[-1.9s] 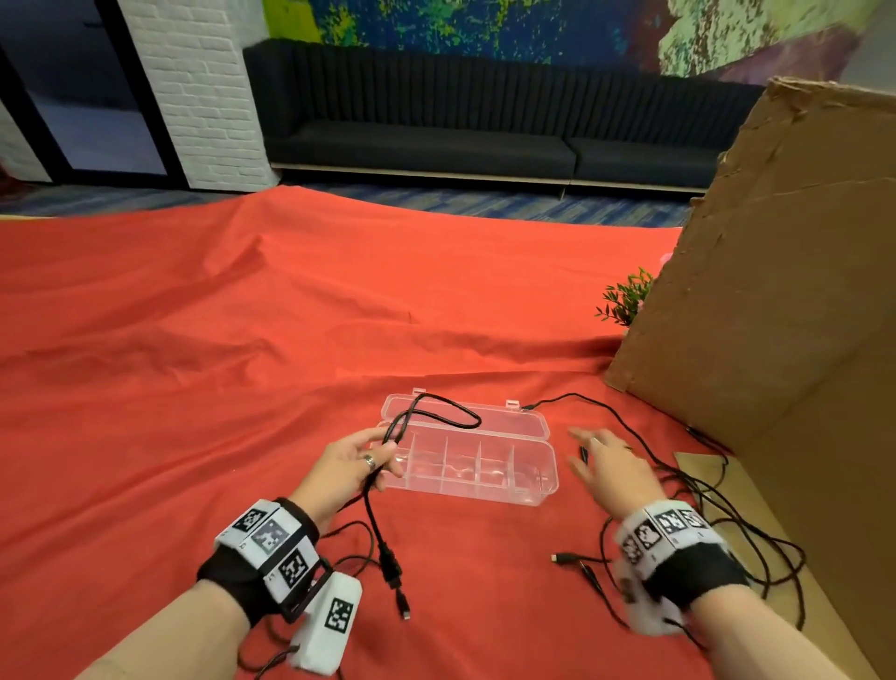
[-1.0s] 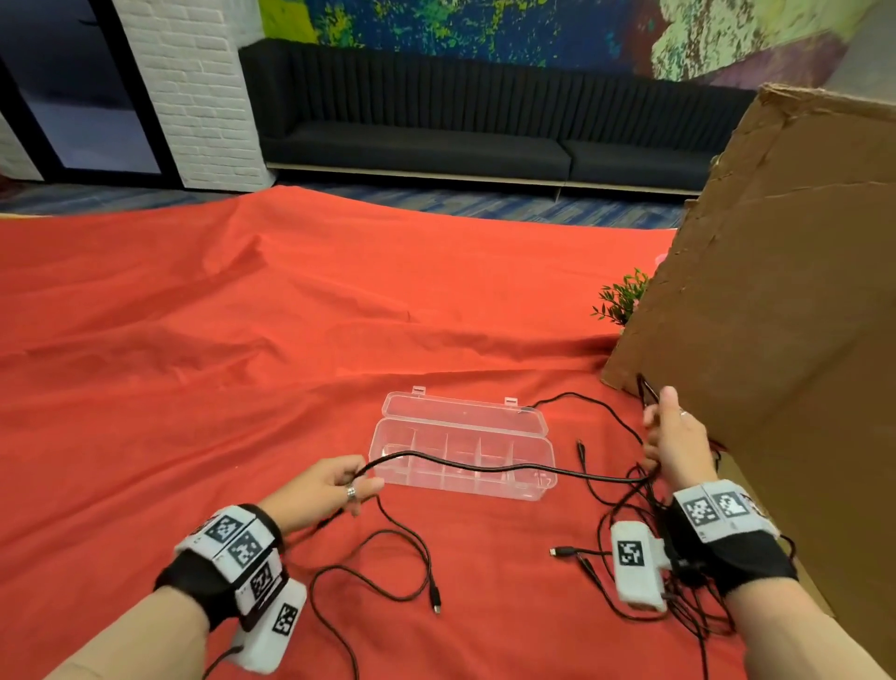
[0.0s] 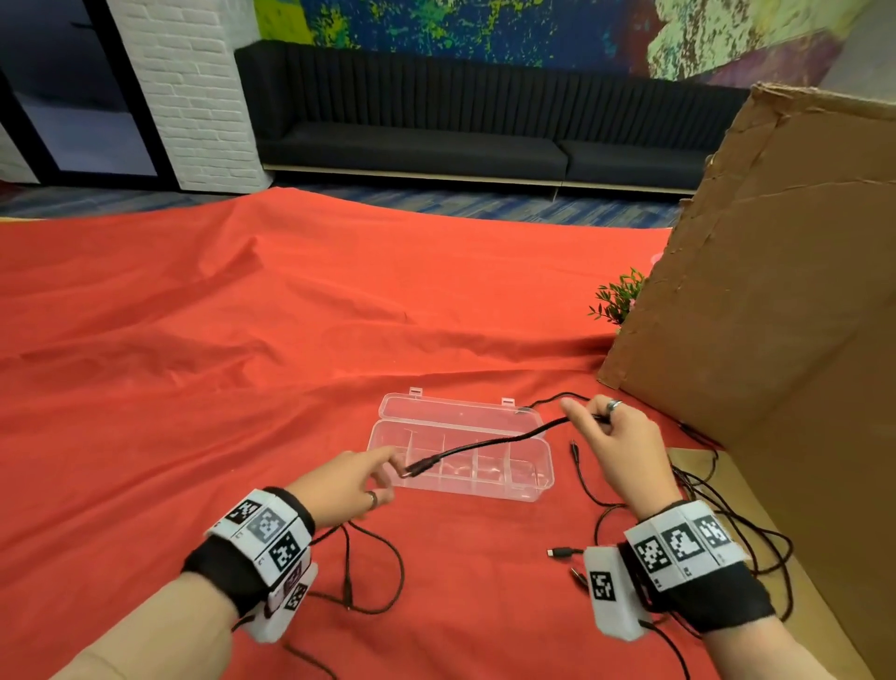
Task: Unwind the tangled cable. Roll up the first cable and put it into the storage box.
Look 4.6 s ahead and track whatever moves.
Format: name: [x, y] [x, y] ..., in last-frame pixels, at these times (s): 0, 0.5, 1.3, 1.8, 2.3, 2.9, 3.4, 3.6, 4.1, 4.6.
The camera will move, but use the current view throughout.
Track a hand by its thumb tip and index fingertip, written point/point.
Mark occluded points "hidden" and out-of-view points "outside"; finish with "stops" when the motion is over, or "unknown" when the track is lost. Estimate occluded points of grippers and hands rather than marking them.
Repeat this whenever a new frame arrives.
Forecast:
thin black cable: [367, 575] [277, 522] [463, 440] [488, 500] [470, 396] [473, 451] [440, 487] [465, 462] [430, 447] [431, 434]
thick black cable: [511, 439] [656, 542] stops
left hand: [398, 488]/[408, 481] [342, 570]/[340, 504] [409, 458]/[406, 479] [444, 446]/[440, 470] [429, 392]/[458, 395] [452, 448]/[443, 475] [440, 420]/[454, 408] [450, 453]/[440, 489] [444, 424]/[444, 434] [452, 411]/[465, 406]
right hand: [561, 401]/[596, 441] [711, 488]/[710, 493] [524, 426]/[542, 457] [477, 462]/[489, 409] [487, 439]/[480, 455] [501, 443]/[516, 454] [427, 511]/[430, 522] [482, 450]/[492, 455] [440, 484]/[443, 507] [421, 508]/[427, 508]

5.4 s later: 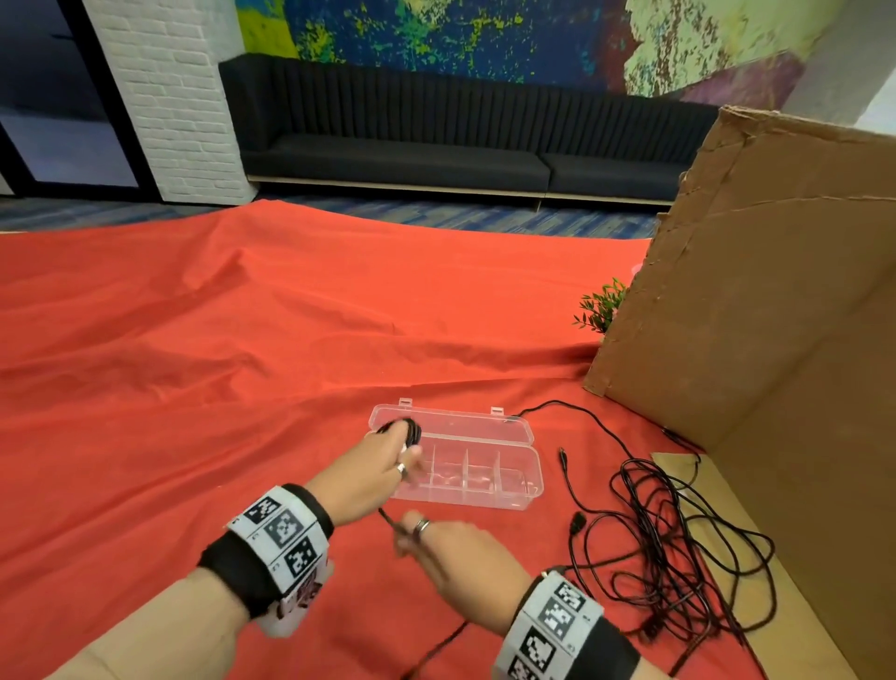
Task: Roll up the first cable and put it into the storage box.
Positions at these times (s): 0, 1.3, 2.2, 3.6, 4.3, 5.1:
thin black cable: [406, 437] [444, 459] [417, 469] [374, 500] [365, 538] [374, 570]
clear plastic storage box: [455, 458] [455, 458] [455, 458] [452, 467] [447, 544] [456, 545]
left hand: [421, 446]/[420, 461] [439, 418]/[452, 460] [407, 437]/[415, 452] [364, 478]/[376, 486] [349, 518]/[360, 510] [367, 533]/[374, 534]
right hand: [398, 537]/[401, 538] [440, 448]/[433, 463] [432, 449]/[430, 441] [486, 495]/[457, 484] [377, 565]/[385, 512] [374, 551]/[387, 546]

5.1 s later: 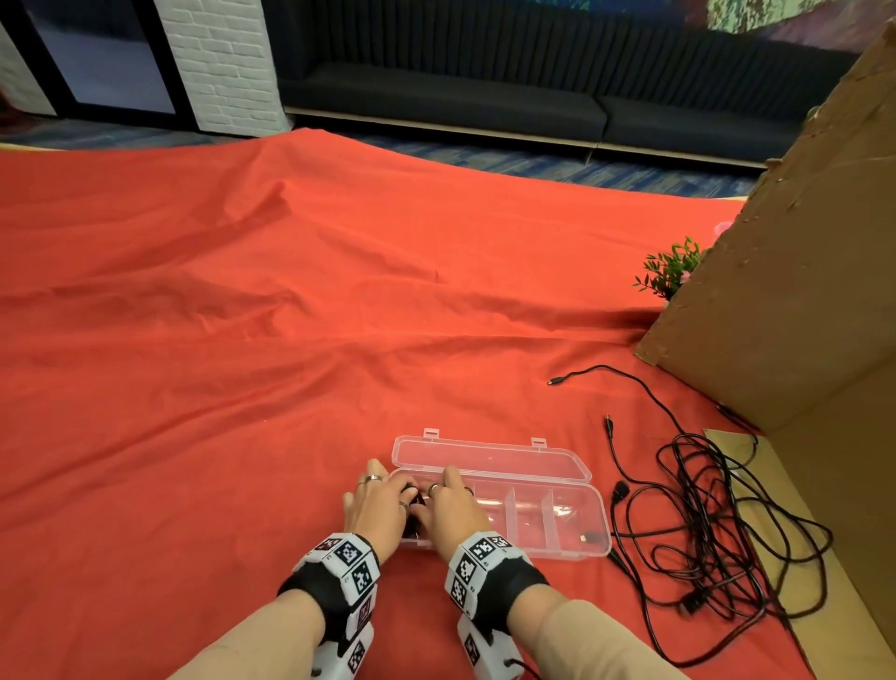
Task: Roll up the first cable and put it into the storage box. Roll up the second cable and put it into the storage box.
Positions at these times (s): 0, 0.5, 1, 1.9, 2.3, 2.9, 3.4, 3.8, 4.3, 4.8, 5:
thin black cable: [414, 516] [418, 513] [420, 514] [420, 524] [431, 497] [439, 491] [448, 501] [432, 554] stops
thick black cable: [672, 564] [672, 564] [672, 564] [672, 564] [672, 564] [687, 535] [710, 517] [533, 508] [465, 504] [485, 448] [473, 481]
clear plastic storage box: [497, 502] [497, 502] [509, 500] [500, 505] [506, 480] [513, 482] [509, 504] stops
left hand: [409, 480]/[415, 482] [409, 482]/[415, 482] [416, 507]/[418, 495] [428, 560]/[408, 520] [366, 555]/[390, 534] [360, 545]/[399, 517] [389, 512]/[415, 507] [442, 424]/[469, 457] [456, 376]/[491, 403] [481, 396]/[510, 404] [473, 442]/[482, 480]
right hand: [416, 498]/[427, 494] [420, 491]/[434, 497] [438, 492]/[444, 494] [452, 550]/[455, 530] [469, 552]/[471, 537] [603, 508]/[615, 524] [665, 473]/[659, 475] [550, 482]/[533, 459] [476, 542]/[472, 517] [466, 490]/[482, 484] [506, 435]/[534, 457]

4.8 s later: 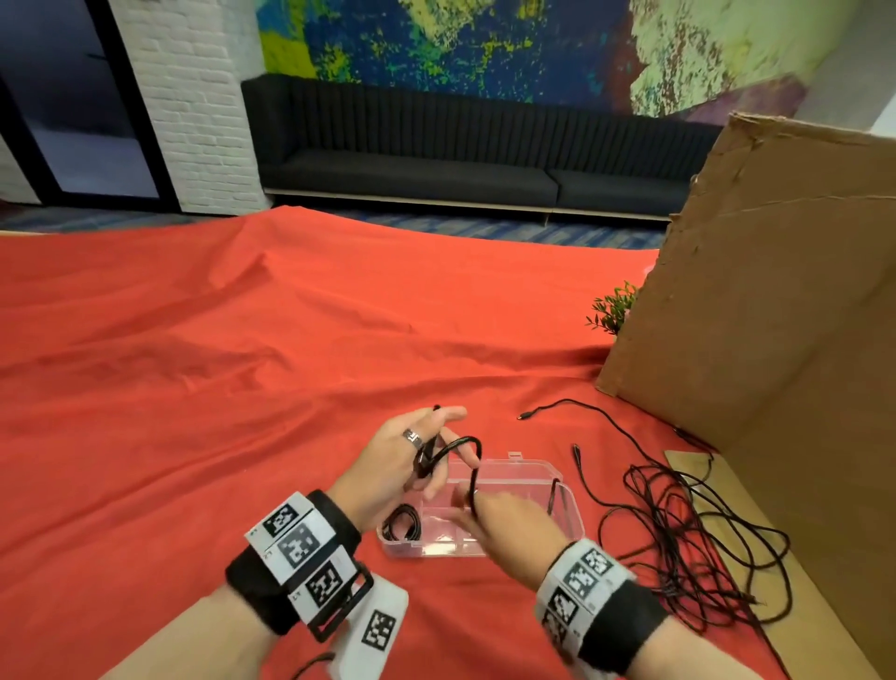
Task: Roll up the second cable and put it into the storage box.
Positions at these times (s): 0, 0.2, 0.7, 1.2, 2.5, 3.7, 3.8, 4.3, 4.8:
thick black cable: [448, 451] [437, 476] [427, 419] [474, 498] [447, 433] [437, 438] [452, 454] [406, 391] [446, 483]
left hand: [445, 413]/[471, 420] [441, 455]/[451, 489] [432, 391]/[451, 378] [492, 473]/[509, 505] [455, 413]/[458, 410] [446, 411]/[444, 441] [452, 406]/[459, 450] [408, 368]/[417, 388] [468, 436]/[440, 489]
right hand: [440, 507]/[456, 505] [471, 450]/[496, 466] [423, 512]/[432, 499] [496, 402]/[509, 413] [451, 457]/[456, 474] [453, 414]/[473, 411] [459, 396]/[473, 401] [423, 483]/[429, 489] [422, 488]/[428, 372]

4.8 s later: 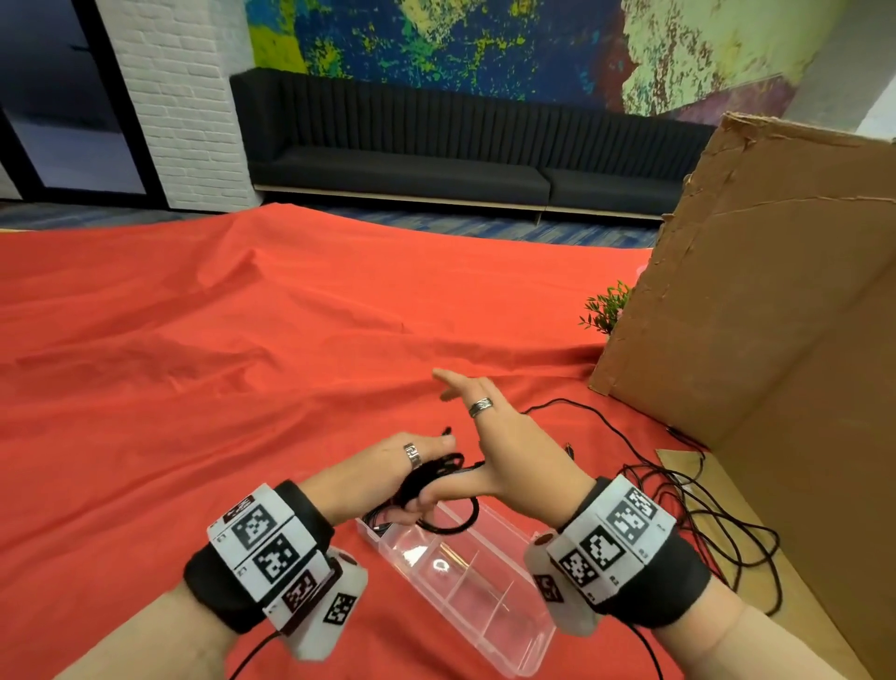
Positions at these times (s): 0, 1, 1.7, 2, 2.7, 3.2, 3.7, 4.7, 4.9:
thick black cable: [441, 491] [446, 438] [431, 437] [426, 443] [417, 447] [427, 461] [417, 459] [431, 456] [450, 470]
left hand: [462, 441]/[434, 495] [439, 421]/[441, 415] [419, 408]/[418, 420] [412, 407]/[417, 423] [408, 430]/[417, 421] [416, 445]/[422, 438] [410, 451]/[414, 432] [428, 493]/[453, 477] [416, 495]/[424, 470]
right hand: [416, 494]/[422, 375] [443, 422]/[460, 414] [434, 409]/[428, 419] [416, 412]/[414, 411] [411, 451]/[427, 408] [416, 462]/[418, 439] [424, 449]/[415, 441] [433, 443]/[424, 448] [454, 453]/[446, 451]

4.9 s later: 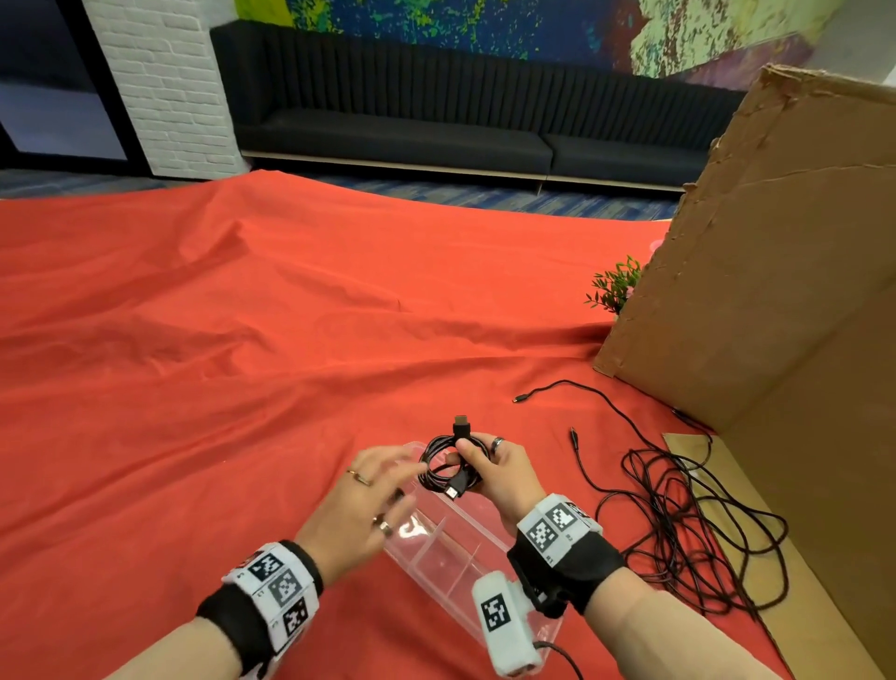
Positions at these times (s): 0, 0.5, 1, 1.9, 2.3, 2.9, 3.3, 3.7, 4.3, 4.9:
thin black cable: [384, 518] [384, 518] [392, 555] [412, 564] stops
thick black cable: [452, 463] [464, 498] [436, 527] [432, 544] [437, 536] [433, 538] [430, 538] [437, 541] [432, 541] [428, 543]
clear plastic storage box: [468, 564] [460, 548] [471, 522] stops
left hand: [416, 493]/[425, 464] [367, 501]/[357, 506] [369, 546]/[373, 570] [411, 518]/[427, 517] [418, 507]/[426, 508] [414, 510]/[432, 509] [409, 512]/[423, 513] [415, 517]/[436, 512] [419, 517]/[443, 510] [408, 517]/[429, 513]
right hand: [456, 444]/[448, 443] [464, 477]/[455, 476] [434, 501]/[434, 506] [426, 517]/[434, 512] [430, 543]/[449, 514] [441, 544]/[456, 530] [435, 546]/[455, 537] [461, 526]/[464, 532] [447, 546]/[460, 574] [433, 544]/[438, 520]

